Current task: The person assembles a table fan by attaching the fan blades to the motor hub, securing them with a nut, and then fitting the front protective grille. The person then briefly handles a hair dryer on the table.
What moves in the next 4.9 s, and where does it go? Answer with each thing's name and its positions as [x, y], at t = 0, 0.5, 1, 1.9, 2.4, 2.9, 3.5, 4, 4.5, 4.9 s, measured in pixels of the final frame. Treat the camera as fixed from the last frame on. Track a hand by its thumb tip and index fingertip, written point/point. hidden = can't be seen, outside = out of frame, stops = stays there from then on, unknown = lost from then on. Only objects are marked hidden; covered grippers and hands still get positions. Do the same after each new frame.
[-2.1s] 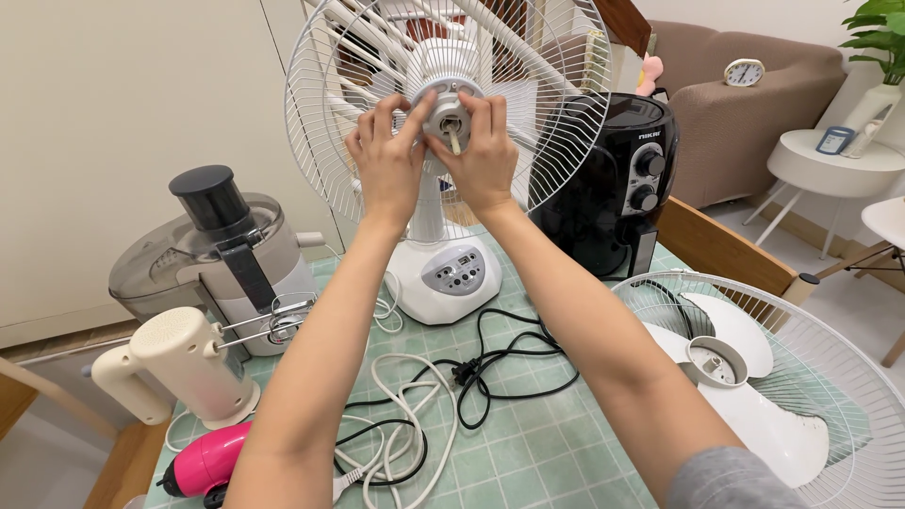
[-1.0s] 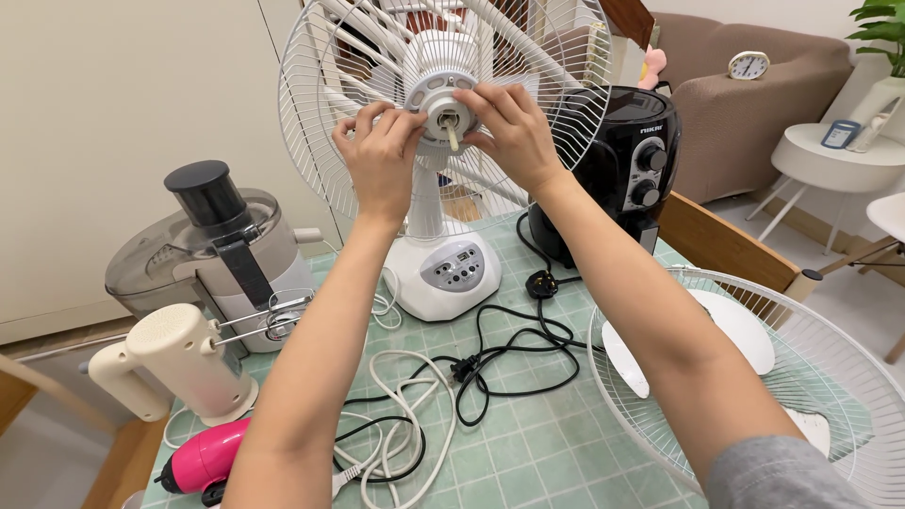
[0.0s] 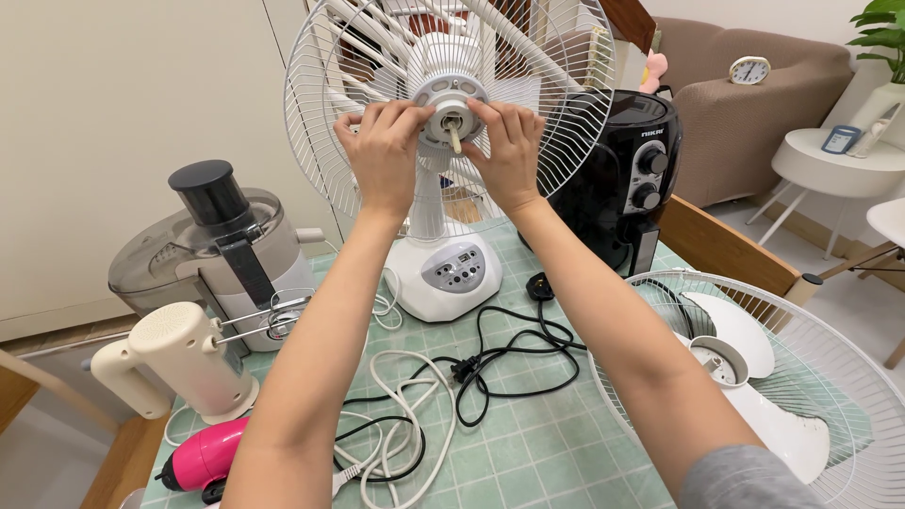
left hand: [424, 122]/[427, 112] [427, 137]/[424, 111] [427, 154]/[419, 110] [419, 160]/[422, 107] [419, 160]/[424, 107] [421, 164]/[423, 107] [419, 164]/[422, 106] [417, 170]/[413, 109] [505, 204]/[520, 150] [628, 268]/[641, 238]
right hand: [458, 150]/[473, 102] [455, 153]/[467, 100] [456, 145]/[458, 101] [446, 144]/[460, 100] [444, 145]/[463, 100] [444, 146]/[462, 101] [443, 146]/[462, 101] [475, 148]/[484, 89] [619, 170]/[629, 130] [717, 248]/[727, 222]

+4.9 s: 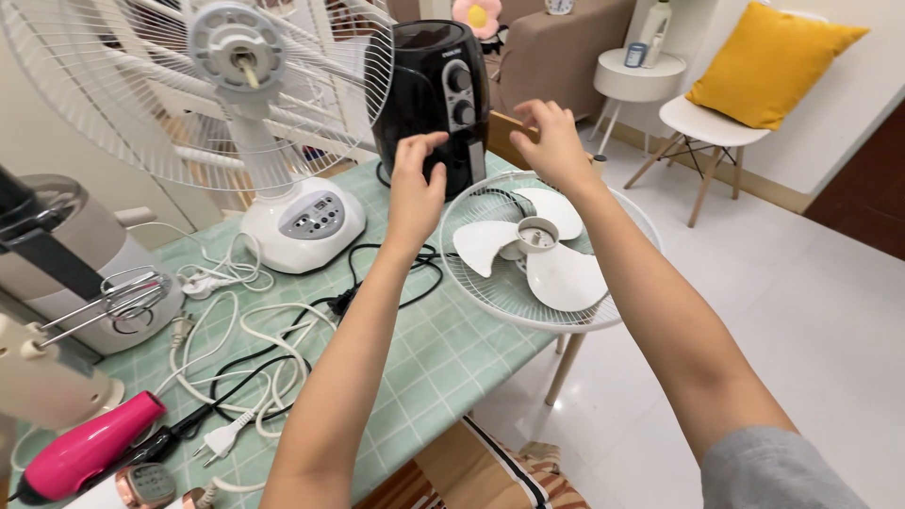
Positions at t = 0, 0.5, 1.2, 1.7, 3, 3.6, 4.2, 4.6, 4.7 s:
white three-blade fan propeller: [537, 238] [535, 235] [529, 233] [495, 186] [264, 164] [255, 116] [244, 78] stops
left hand: [442, 166]/[444, 137] [507, 235]/[508, 209] [486, 244]/[502, 226] [442, 208]/[461, 187] [269, 230]/[263, 196] [244, 153]/[238, 146] [227, 103]/[225, 99] [224, 100]/[220, 93] [223, 99]/[221, 92]
right hand: [516, 139]/[518, 115] [562, 232]/[565, 227] [566, 248]/[566, 250] [546, 173]/[537, 177] [356, 102]/[351, 103] [356, 64]/[356, 65] [351, 38]/[352, 40] stops

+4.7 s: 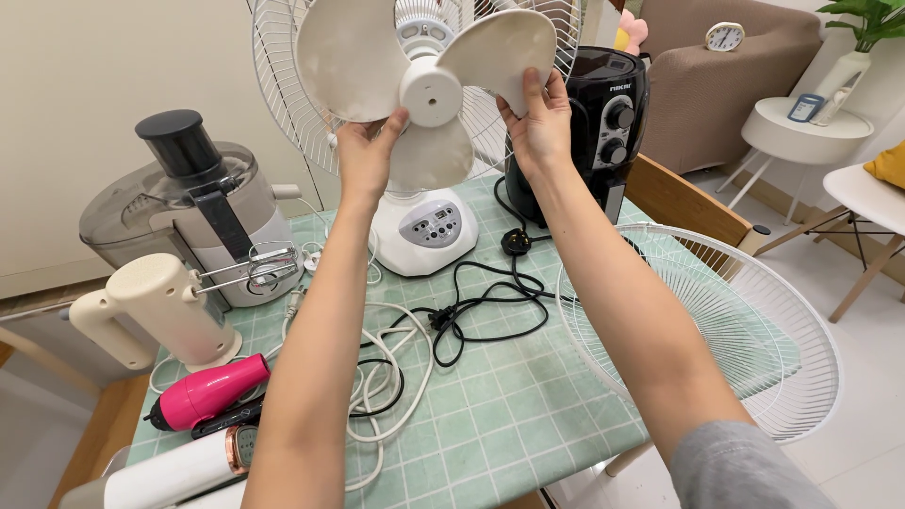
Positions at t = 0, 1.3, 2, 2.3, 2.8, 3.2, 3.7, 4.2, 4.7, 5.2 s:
white blade cap nut: hidden hidden hidden hidden [638, 313] [638, 313] [627, 303] [636, 293] [579, 215] [470, 188]
left hand: [404, 113]/[400, 105] [410, 104]/[395, 102] [394, 135]/[327, 125] [406, 145]/[339, 133] [547, 180]/[504, 146] [639, 278]/[628, 243] [612, 315]/[613, 292] [633, 306]/[627, 287] [567, 210]/[568, 193] [464, 190]/[451, 164]
right hand: [532, 72]/[532, 71] [498, 86]/[527, 75] [526, 120]/[553, 118] [574, 142]/[599, 136] [674, 192]/[700, 184] [664, 276]/[668, 270] [634, 326]/[626, 296] [626, 309]/[632, 284] [568, 226]/[582, 204] [464, 204]/[474, 175]

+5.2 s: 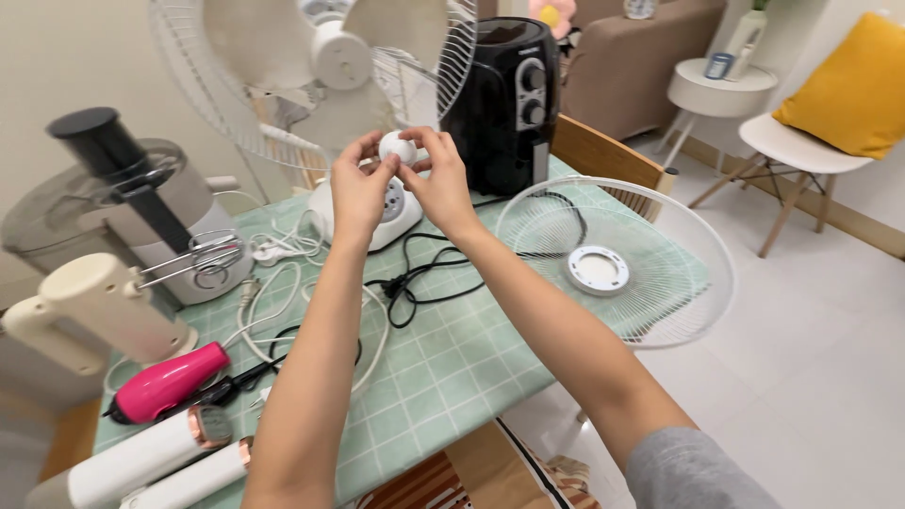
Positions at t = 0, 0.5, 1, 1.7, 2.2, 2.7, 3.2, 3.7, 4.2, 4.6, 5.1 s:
white three-blade fan propeller: [341, 59] [341, 59] [341, 59] [344, 39] stops
white blade cap nut: [396, 148] [349, 93] [347, 56] stops
left hand: [395, 154]/[380, 132] [353, 112]/[327, 80] [348, 78]/[328, 50] [353, 73]/[320, 26] [349, 68]/[327, 30] [341, 87]/[336, 22] [349, 83]/[343, 39] stops
right hand: [395, 166]/[400, 138] [352, 116]/[359, 84] [350, 86]/[355, 55] [352, 79]/[355, 50] [345, 65]/[371, 57] [338, 72]/[365, 57] [337, 73]/[370, 53] [357, 78]/[351, 44] [365, 79]/[352, 48] [346, 72]/[367, 57] [346, 74]/[355, 51]

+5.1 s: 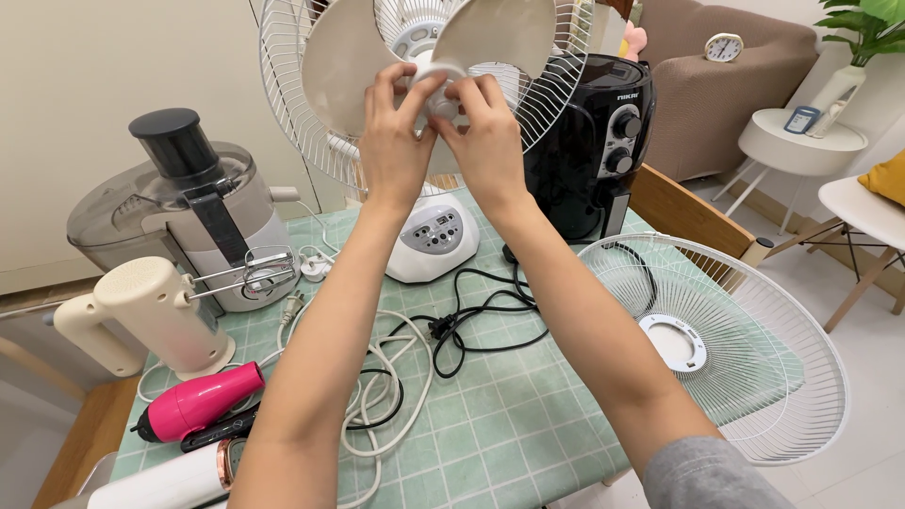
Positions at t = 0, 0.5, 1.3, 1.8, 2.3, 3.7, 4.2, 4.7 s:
right hand: [433, 117]/[447, 95] [443, 91]/[458, 117] [433, 102]/[458, 114] [440, 98]/[452, 126] [444, 90]/[440, 131] [431, 105]/[454, 121] [446, 123]/[443, 85] [433, 104]/[456, 110]

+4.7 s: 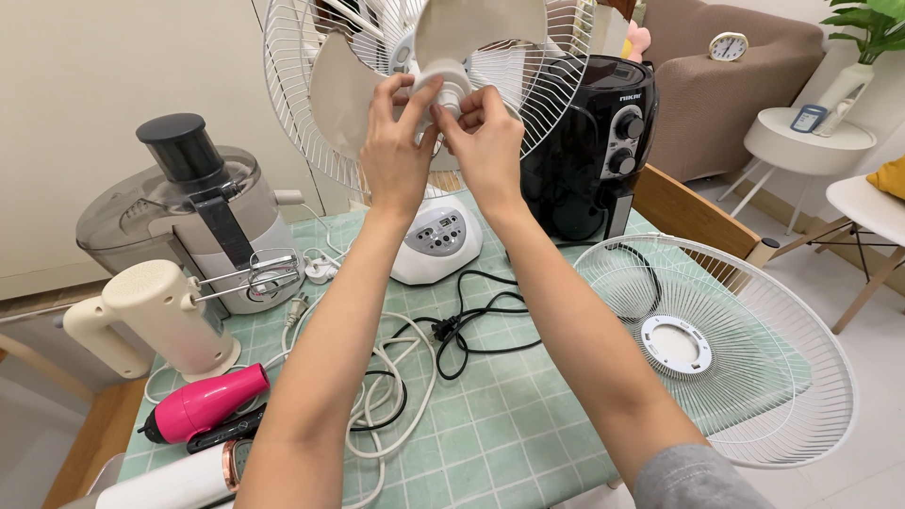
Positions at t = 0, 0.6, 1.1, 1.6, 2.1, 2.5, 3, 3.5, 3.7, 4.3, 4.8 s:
right hand: [435, 107]/[458, 113] [441, 125]/[439, 98] [438, 109]/[457, 104] [445, 128]/[436, 96] [435, 107]/[461, 101] [448, 129]/[435, 105] [436, 122]/[454, 91] [439, 117]/[453, 95] [447, 125]/[439, 92] [440, 109]/[467, 108] [438, 123]/[443, 92]

